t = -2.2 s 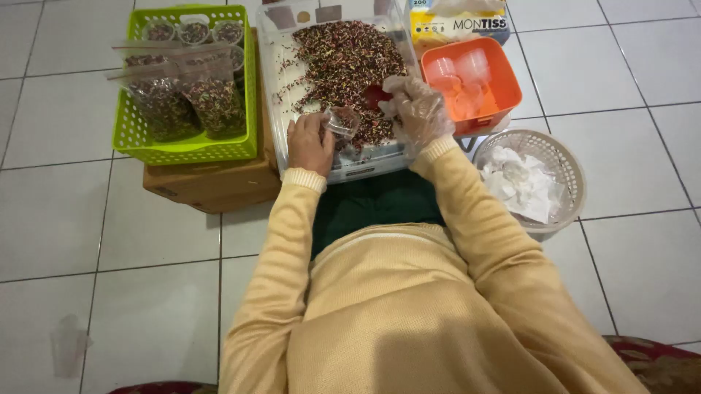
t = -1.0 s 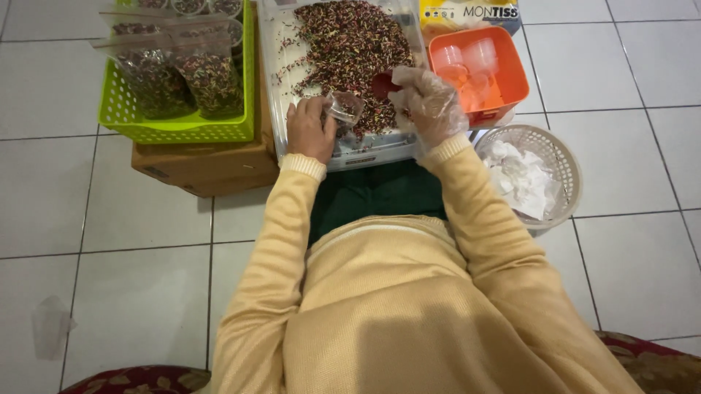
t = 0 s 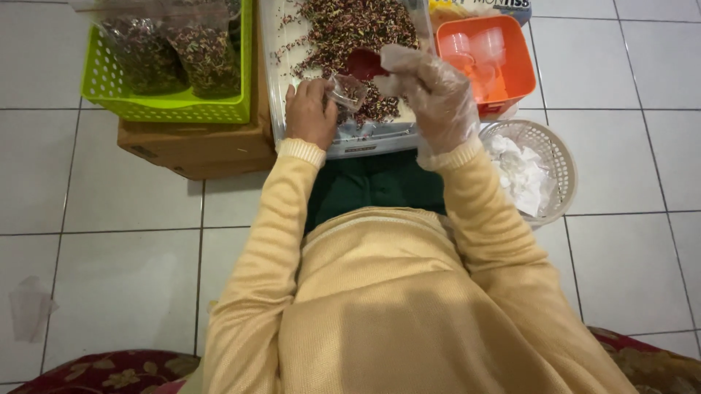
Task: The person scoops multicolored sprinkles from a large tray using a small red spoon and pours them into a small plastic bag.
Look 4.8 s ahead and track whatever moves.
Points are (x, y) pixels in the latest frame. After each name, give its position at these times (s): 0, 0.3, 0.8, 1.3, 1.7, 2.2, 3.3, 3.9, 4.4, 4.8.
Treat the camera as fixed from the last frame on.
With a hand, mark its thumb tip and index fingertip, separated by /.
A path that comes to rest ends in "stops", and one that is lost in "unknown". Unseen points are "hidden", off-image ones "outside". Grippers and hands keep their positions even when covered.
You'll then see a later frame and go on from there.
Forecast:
small red spoon: (367, 65) (387, 63) (389, 67) (373, 66) (404, 49) (396, 58) (398, 77) (403, 56) (424, 103) (419, 97)
right hand: (408, 62)/(395, 68) (417, 59)/(407, 60) (410, 72)/(410, 55) (402, 72)/(394, 65) (434, 43)/(416, 43) (408, 80)/(414, 56) (423, 60)/(411, 65) (443, 51)/(423, 49) (422, 69)/(428, 81) (443, 30)/(425, 33)

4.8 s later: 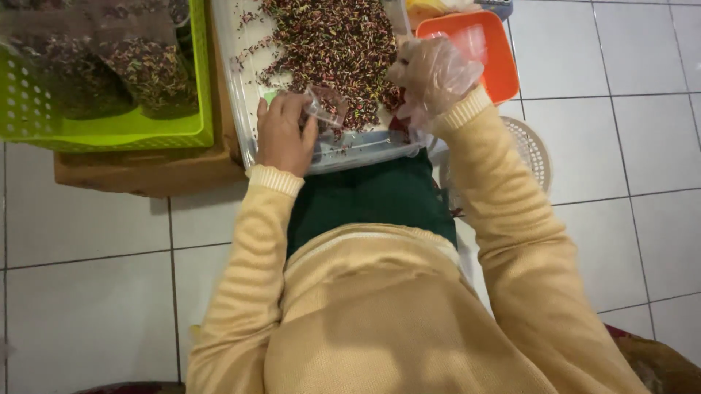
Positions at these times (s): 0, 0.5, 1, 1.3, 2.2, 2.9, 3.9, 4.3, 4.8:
small red spoon: (401, 123) (388, 64) (363, 37) (373, 50) (375, 65) (381, 89) (378, 92) (369, 97) (369, 100)
right hand: (424, 50)/(405, 53) (403, 26)/(413, 42) (387, 26)/(392, 30) (386, 49)/(393, 49) (416, 57)/(408, 51) (406, 86)/(397, 85) (409, 77)/(400, 80) (398, 78)/(387, 78) (415, 91)/(403, 94)

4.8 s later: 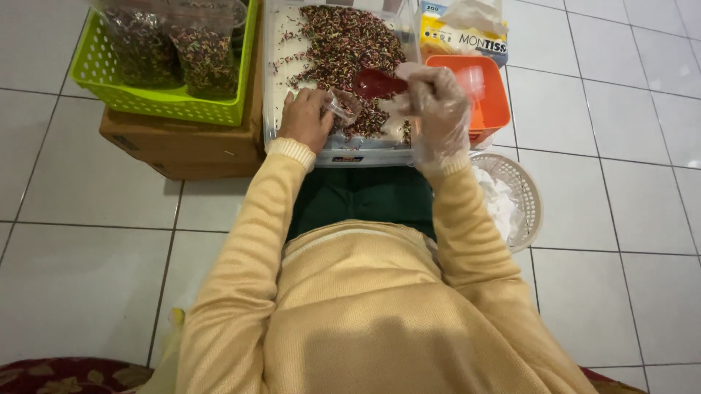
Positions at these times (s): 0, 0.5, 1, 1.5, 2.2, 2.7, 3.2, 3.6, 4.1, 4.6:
small red spoon: (381, 83) (393, 87) (387, 81) (386, 89) (381, 82) (395, 119) (371, 101) (361, 100) (370, 52) (384, 44)
small clear zip bag: (341, 106) (342, 106) (341, 107) (341, 107) (341, 107) (339, 109) (333, 88) (315, 53) (314, 46) (327, 67)
left hand: (330, 113)/(330, 102) (330, 112)/(330, 102) (331, 112)/(330, 102) (331, 113)/(330, 102) (330, 113)/(330, 102) (327, 105)/(327, 93) (313, 80)/(317, 73) (295, 40)/(295, 38) (296, 46)/(297, 42) (308, 69)/(313, 63)
right hand: (420, 79)/(410, 82) (422, 73)/(415, 85) (426, 74)/(417, 84) (417, 76)/(408, 88) (419, 75)/(408, 85) (420, 103)/(416, 95) (392, 69)/(392, 77) (386, 71)/(377, 80) (394, 26)/(383, 41) (413, 26)/(404, 38)

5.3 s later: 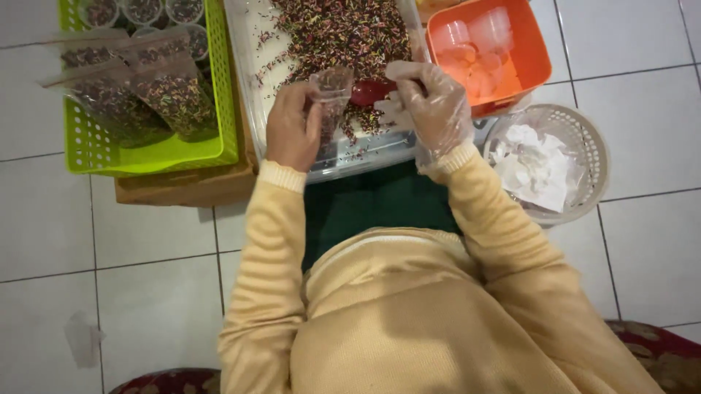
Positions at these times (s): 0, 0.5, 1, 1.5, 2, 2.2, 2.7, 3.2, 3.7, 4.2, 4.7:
small red spoon: (372, 90) (387, 87) (383, 91) (385, 95) (373, 100) (357, 98) (370, 112) (374, 102) (375, 99) (366, 114) (347, 110)
small clear zip bag: (330, 102) (300, 101) (322, 99) (327, 104) stops
left hand: (315, 106)/(315, 98) (280, 94)/(283, 93) (307, 112)/(307, 100) (324, 116)/(316, 101) (326, 124)/(317, 104) (329, 122)/(318, 103) stops
right hand: (407, 79)/(394, 76) (419, 75)/(405, 66) (416, 86)/(401, 76) (412, 79)/(398, 77) (417, 89)/(400, 96) (400, 100)/(381, 101) (396, 92)/(390, 91) (410, 90)/(401, 88) (406, 85)/(399, 85) (384, 106)/(377, 103) (388, 105)/(378, 107)

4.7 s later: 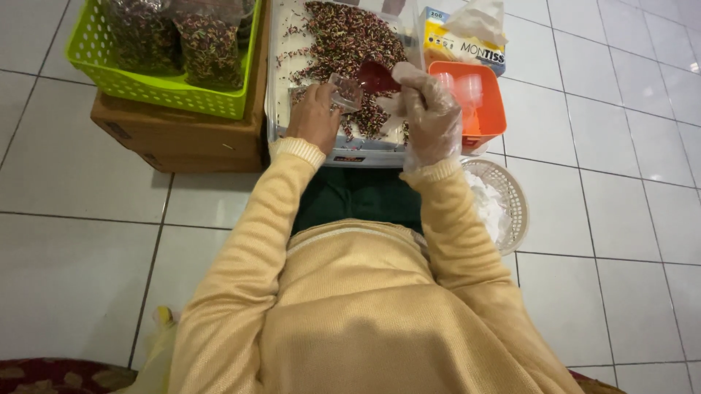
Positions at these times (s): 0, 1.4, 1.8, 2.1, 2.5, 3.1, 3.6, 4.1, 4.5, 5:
small red spoon: (379, 79) (400, 97) (397, 90) (400, 84) (397, 75) (399, 93) (400, 73) (395, 109) (392, 103) (391, 89)
right hand: (413, 83)/(405, 83) (426, 86)/(415, 89) (416, 80)/(408, 83) (424, 82)/(416, 79) (421, 82)/(412, 79) (415, 85)/(408, 82) (429, 78)/(418, 76) (414, 105)/(409, 99) (415, 109)/(407, 94) (414, 90)/(408, 84)

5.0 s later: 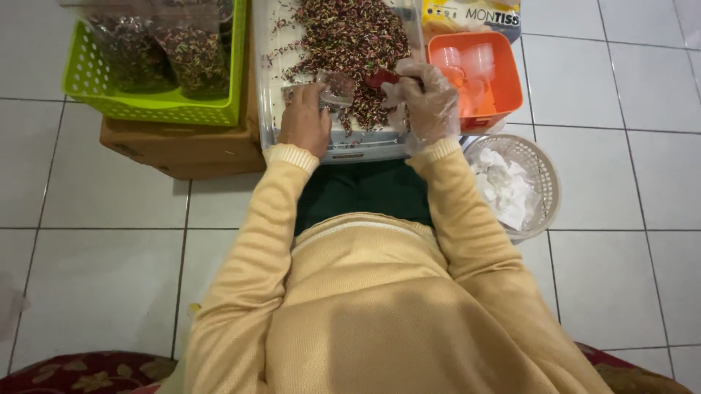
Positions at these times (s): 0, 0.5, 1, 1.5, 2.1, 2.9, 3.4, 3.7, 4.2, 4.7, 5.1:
small red spoon: (382, 79) (373, 70) (377, 91) (375, 80) (371, 107) (373, 89) (373, 81) (373, 78) (371, 75) (370, 76) (373, 71)
right hand: (408, 77)/(400, 71) (405, 82)/(399, 78) (399, 85)/(395, 80) (403, 80)/(397, 73) (397, 91)/(394, 88) (398, 74)/(400, 67) (395, 79)/(394, 75) (395, 76)/(396, 71) (393, 73)/(393, 73) (393, 77)/(392, 75) (394, 74)/(394, 69)

